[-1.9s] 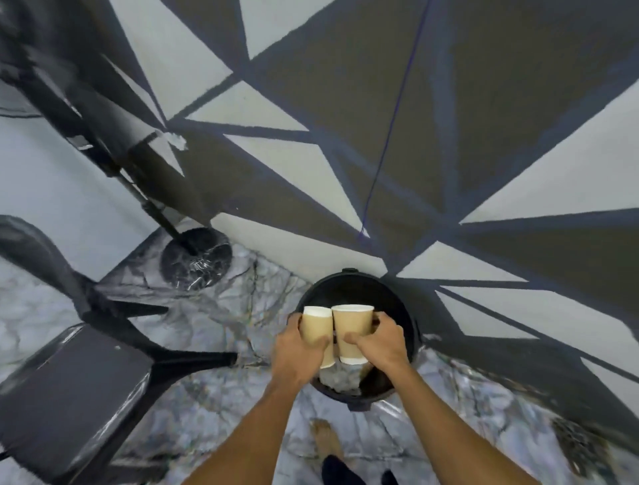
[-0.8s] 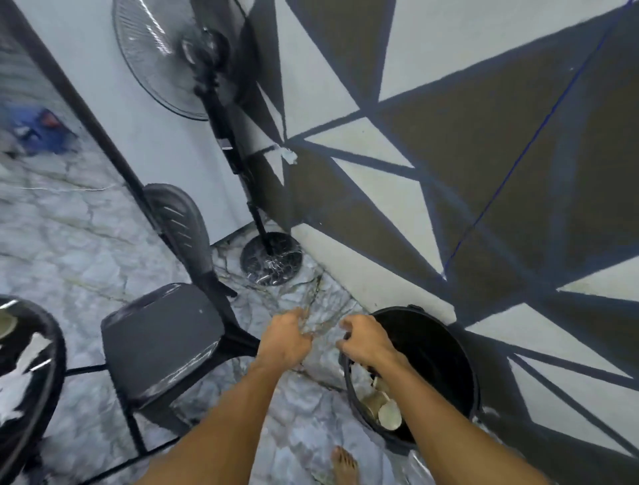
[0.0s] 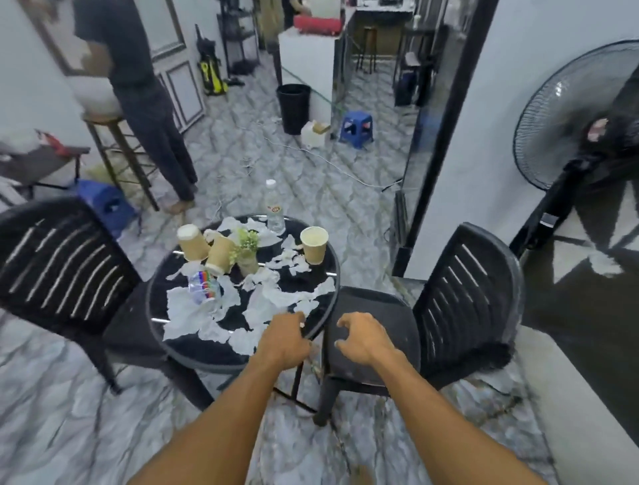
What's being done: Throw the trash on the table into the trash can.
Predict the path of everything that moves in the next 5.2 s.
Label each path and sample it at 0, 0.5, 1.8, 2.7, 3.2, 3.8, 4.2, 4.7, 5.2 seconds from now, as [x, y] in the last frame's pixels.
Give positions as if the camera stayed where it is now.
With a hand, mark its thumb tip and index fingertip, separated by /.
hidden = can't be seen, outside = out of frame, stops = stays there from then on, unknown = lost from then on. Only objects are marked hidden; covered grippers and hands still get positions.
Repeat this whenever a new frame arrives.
brown paper cup: [220, 255] [220, 255] [223, 236] [490, 266] outside outside outside outside hidden
clear plastic water bottle: [274, 208] [274, 208] [271, 197] [533, 303] outside outside outside outside hidden
left hand: [307, 343]/[305, 330] [267, 273]/[259, 261] [228, 242]/[218, 227] [497, 291]/[487, 245] outside outside outside outside [592, 461]/[595, 435]
right hand: [340, 341]/[339, 328] [300, 258]/[299, 242] [261, 197]/[272, 187] [522, 299]/[557, 288] outside outside outside outside outside

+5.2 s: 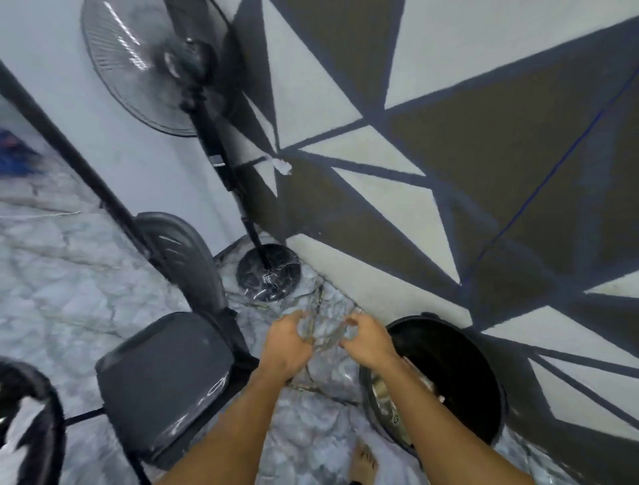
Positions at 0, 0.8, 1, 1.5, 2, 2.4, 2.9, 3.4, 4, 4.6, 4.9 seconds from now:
brown paper cup: outside outside outside outside outside outside outside outside [321, 354] [418, 353] [454, 355]
colorful drink can: outside outside outside outside outside outside outside [61, 380] [386, 389] [465, 402] [495, 387]
left hand: [310, 341]/[306, 318] outside outside outside outside outside outside outside [328, 368]/[321, 331] [428, 361]/[429, 324] [463, 362]/[462, 330]
right hand: [340, 342]/[342, 324] outside outside outside outside outside outside outside/[42, 350] [363, 375]/[408, 359] [452, 382]/[493, 384] [486, 369]/[526, 369]

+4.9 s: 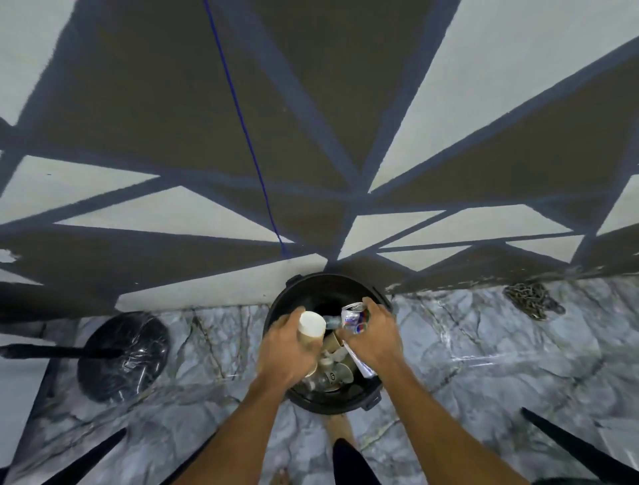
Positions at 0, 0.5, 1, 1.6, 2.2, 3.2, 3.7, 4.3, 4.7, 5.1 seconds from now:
brown paper cup: [310, 338] [325, 301] hidden hidden hidden hidden hidden hidden hidden hidden
brown paper cup: outside outside outside outside outside outside outside [233, 393] [294, 348] [311, 340]
left hand: [319, 342]/[302, 309] [318, 327]/[311, 303] [217, 366]/[199, 342] outside outside outside outside [248, 454]/[203, 396] [310, 385]/[280, 335] [323, 360]/[296, 308]
right hand: [340, 328]/[368, 295] [347, 317]/[350, 302] [246, 352]/[245, 334] outside outside outside outside [313, 435]/[310, 402] [355, 400]/[347, 383] [337, 348]/[335, 335]

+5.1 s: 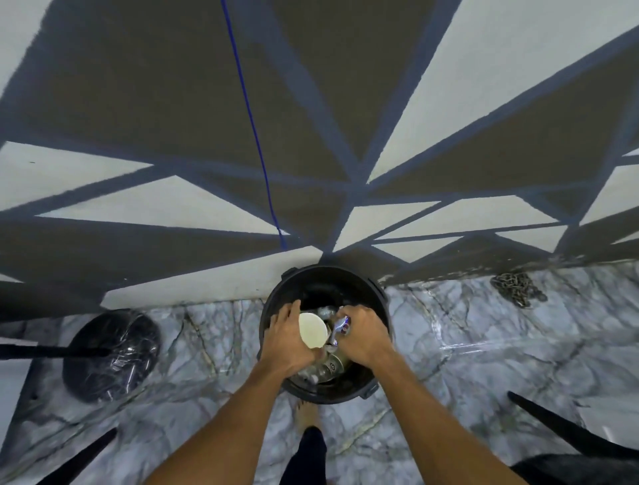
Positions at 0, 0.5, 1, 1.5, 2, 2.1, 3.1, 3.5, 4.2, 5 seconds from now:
brown paper cup: [310, 331] [344, 336] [344, 336] hidden hidden hidden hidden hidden hidden hidden
left hand: [326, 349]/[296, 299] [325, 316]/[313, 282] [308, 339]/[290, 315] outside outside outside outside outside outside outside
right hand: [340, 337]/[337, 324] [357, 315]/[353, 300] [346, 312]/[333, 295] outside outside outside outside outside outside outside

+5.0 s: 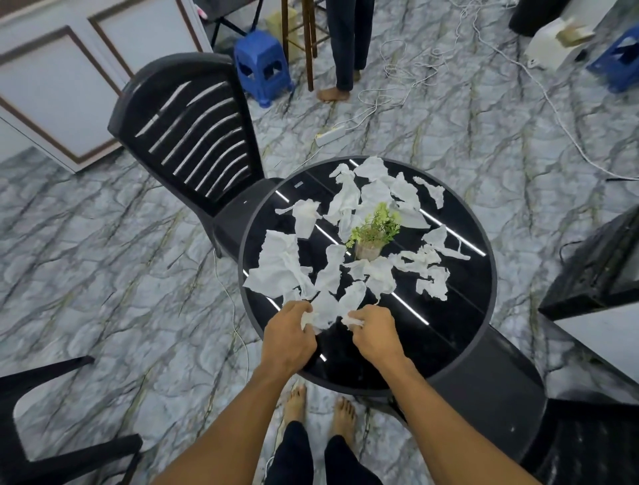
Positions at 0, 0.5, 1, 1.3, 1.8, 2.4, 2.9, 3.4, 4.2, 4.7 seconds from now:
bunch of white tissue scraps: [318, 313] [314, 319] [308, 305] [317, 297] [285, 281] [288, 249] [309, 262] [394, 293] [384, 303] [378, 303]
bunch of white tissue scraps: [352, 310] [346, 322] [345, 326] [346, 320] [329, 273] [323, 270] [334, 275] [406, 333] [419, 304] [408, 325]
left hand: [307, 325]/[311, 309] [310, 340]/[312, 331] [296, 312]/[300, 299] [304, 306]/[314, 291] [273, 290]/[283, 284] [271, 258]/[289, 231] [291, 275]/[300, 263] [379, 297]/[389, 293] [365, 310]/[371, 306] [369, 312]/[373, 306]
right hand: [360, 329]/[355, 323] [351, 327]/[349, 327] [354, 328]/[354, 329] [355, 321]/[353, 327] [333, 298]/[326, 296] [325, 285]/[320, 270] [337, 286]/[330, 277] [405, 340]/[405, 326] [429, 311]/[425, 295] [417, 332]/[411, 326]

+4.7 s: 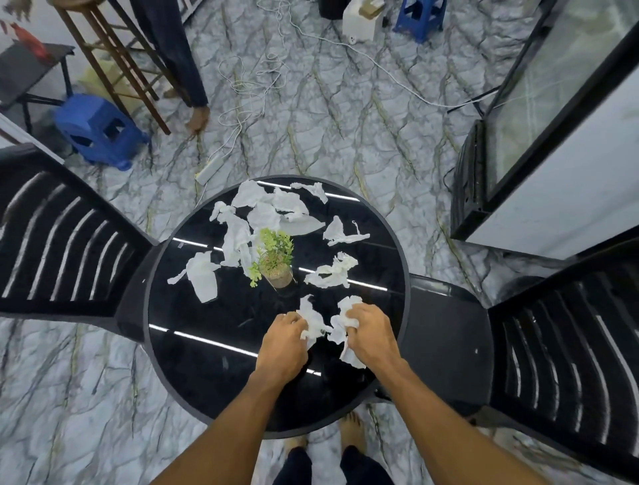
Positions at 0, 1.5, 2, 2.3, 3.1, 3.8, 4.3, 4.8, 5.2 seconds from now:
bunch of white tissue scraps: [310, 321] [383, 341] outside outside outside outside outside outside hidden
bunch of white tissue scraps: [345, 326] [428, 369] outside outside outside outside outside outside hidden
left hand: [306, 335]/[307, 327] [376, 367]/[383, 346] outside outside outside outside outside outside outside
right hand: [356, 328]/[349, 325] [443, 403]/[442, 388] outside outside outside outside outside outside outside

